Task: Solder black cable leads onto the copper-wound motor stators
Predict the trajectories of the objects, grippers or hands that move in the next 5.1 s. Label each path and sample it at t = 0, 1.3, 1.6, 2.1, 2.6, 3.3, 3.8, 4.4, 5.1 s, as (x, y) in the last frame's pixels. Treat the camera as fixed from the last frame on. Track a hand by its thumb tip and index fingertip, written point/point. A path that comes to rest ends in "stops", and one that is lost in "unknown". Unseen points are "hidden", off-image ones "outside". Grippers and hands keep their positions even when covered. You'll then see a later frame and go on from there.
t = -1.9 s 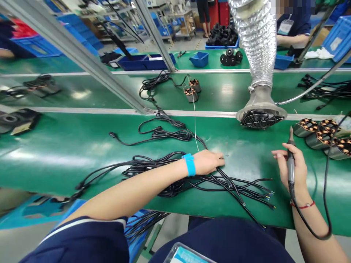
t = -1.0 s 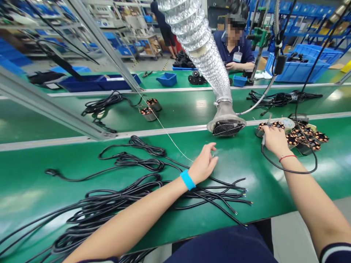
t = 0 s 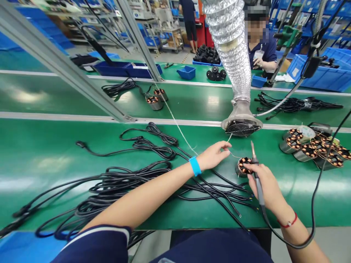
soldering iron: (257, 179) (253, 169) (254, 168) (265, 169) (266, 173) (260, 174) (269, 174) (270, 183) (267, 183)
left hand: (228, 155)/(231, 152) (239, 155)/(235, 163) (235, 169)/(231, 172) (226, 188)/(227, 185) (230, 177)/(225, 176) (243, 171)/(232, 185) (235, 158)/(234, 161) (233, 155)/(233, 158) (233, 154)/(234, 157)
right hand: (251, 175)/(246, 167) (237, 175)/(243, 161) (239, 173)/(245, 159) (250, 173)/(256, 154) (249, 173)/(255, 159) (244, 173)/(249, 159) (256, 166)/(260, 152) (258, 176)/(256, 169) (256, 175)/(254, 168)

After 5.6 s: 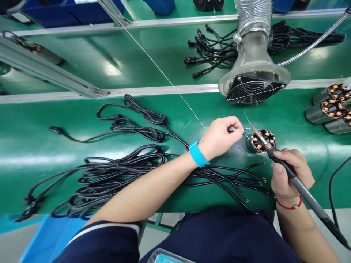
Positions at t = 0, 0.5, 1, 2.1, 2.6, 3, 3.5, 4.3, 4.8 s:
soldering iron: (293, 179) (288, 167) (275, 152) (294, 194) (293, 192) (291, 192) (290, 190) (273, 157) (278, 160)
coiled black power cable: (138, 129) (134, 130) (128, 130) (135, 131) (138, 131) (137, 132) (138, 132) (131, 132) (126, 134)
left hand: (239, 131)/(239, 135) (240, 132)/(241, 134) (244, 137)/(241, 140) (238, 139)/(238, 144) (238, 138)/(237, 143) (238, 138)/(238, 143) (239, 137)/(238, 143) (241, 140)/(242, 145) (247, 144)/(251, 146)
right hand: (273, 164)/(272, 154) (269, 159)/(282, 143) (255, 142)/(261, 124) (272, 178)/(271, 169) (273, 176)/(270, 168) (271, 175)/(269, 166) (270, 173)/(270, 163) (256, 148)/(265, 128) (255, 147)/(268, 127)

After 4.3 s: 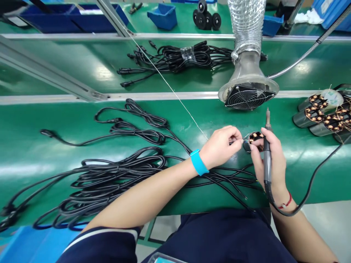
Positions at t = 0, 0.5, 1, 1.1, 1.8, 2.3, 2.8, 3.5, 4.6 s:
soldering iron: (267, 155) (271, 156) (268, 157) (270, 155) (290, 194) (288, 193) (284, 184) (276, 154) (266, 150)
left hand: (238, 140)/(239, 145) (244, 143)/(248, 146) (237, 141)/(241, 145) (238, 141)/(241, 145) (239, 145)/(241, 148) (239, 145)/(242, 149) (240, 144)/(242, 148) (240, 145)/(240, 141) (248, 147)/(241, 150)
right hand: (252, 147)/(259, 129) (251, 146)/(262, 128) (254, 149)/(257, 132) (254, 145)/(260, 128) (273, 182)/(271, 171) (270, 181)/(267, 171) (265, 172)/(272, 160) (262, 149)/(262, 129) (250, 152)/(254, 132)

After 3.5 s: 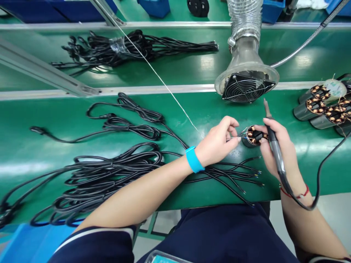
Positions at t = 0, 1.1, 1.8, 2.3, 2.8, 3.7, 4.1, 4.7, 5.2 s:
soldering iron: (275, 148) (264, 144) (265, 144) (316, 126) (307, 129) (252, 148) (255, 147) (251, 149) (260, 147)
copper-wound motor stator: (253, 137) (253, 141) (249, 137) (198, 96) stops
copper-wound motor stator: (309, 110) (309, 110) (309, 110) (310, 108) (287, 123) (236, 146) (239, 145) (236, 145) (246, 141)
coiled black power cable: (133, 128) (134, 128) (132, 127) (126, 125) (131, 127) stops
left hand: (238, 139)/(238, 135) (246, 141)/(239, 144) (235, 123)/(233, 132) (175, 77)/(186, 79) (232, 134)/(234, 139) (227, 134)/(222, 137) (237, 120)/(233, 129) (221, 143)/(215, 146) (238, 141)/(233, 143)
right hand: (260, 143)/(260, 121) (248, 146)/(253, 124) (252, 137)/(254, 121) (307, 121)/(311, 109) (287, 121)/(289, 113) (238, 155)/(239, 134) (237, 156)/(240, 134) (234, 156)/(238, 134) (242, 151)/(248, 130)

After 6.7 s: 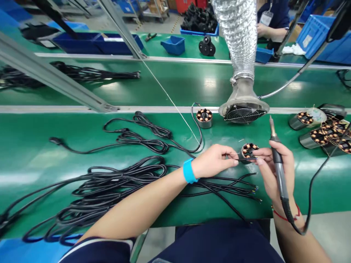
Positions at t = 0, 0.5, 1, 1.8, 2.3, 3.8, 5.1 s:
soldering iron: (278, 167) (270, 165) (267, 163) (277, 173) (275, 173) (261, 156) (260, 156)
left hand: (239, 163)/(236, 165) (241, 156)/(240, 169) (248, 163)/(241, 169) (234, 144)/(233, 146) (234, 143)/(233, 145) (235, 143)/(234, 146) (236, 147)/(235, 152)
right hand: (258, 160)/(268, 145) (250, 162)/(258, 146) (248, 163)/(256, 147) (261, 164)/(258, 158) (260, 164)/(257, 157) (248, 148)/(249, 133) (244, 150)/(252, 134)

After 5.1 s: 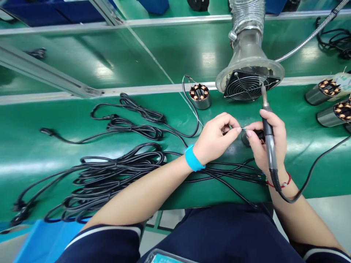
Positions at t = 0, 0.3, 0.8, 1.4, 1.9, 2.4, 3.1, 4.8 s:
soldering iron: (269, 139) (296, 159) (294, 178) (290, 179) (291, 171) (277, 152) (274, 150) hidden
coiled black power cable: (142, 111) (143, 111) (149, 112) (150, 113) (149, 112) (145, 111) (138, 111) (150, 115)
left hand: (239, 129)/(237, 134) (238, 133)/(238, 138) (238, 132)/(238, 138) (238, 132)/(239, 136) (239, 131)/(239, 136) (240, 131)/(241, 136) (245, 137)/(249, 140) (237, 137)/(241, 140)
right hand: (249, 132)/(260, 110) (274, 147)/(285, 129) (273, 164)/(271, 159) (272, 165)/(269, 158) (270, 159)/(277, 146) (258, 141)/(265, 121) (253, 140)/(263, 120) unknown

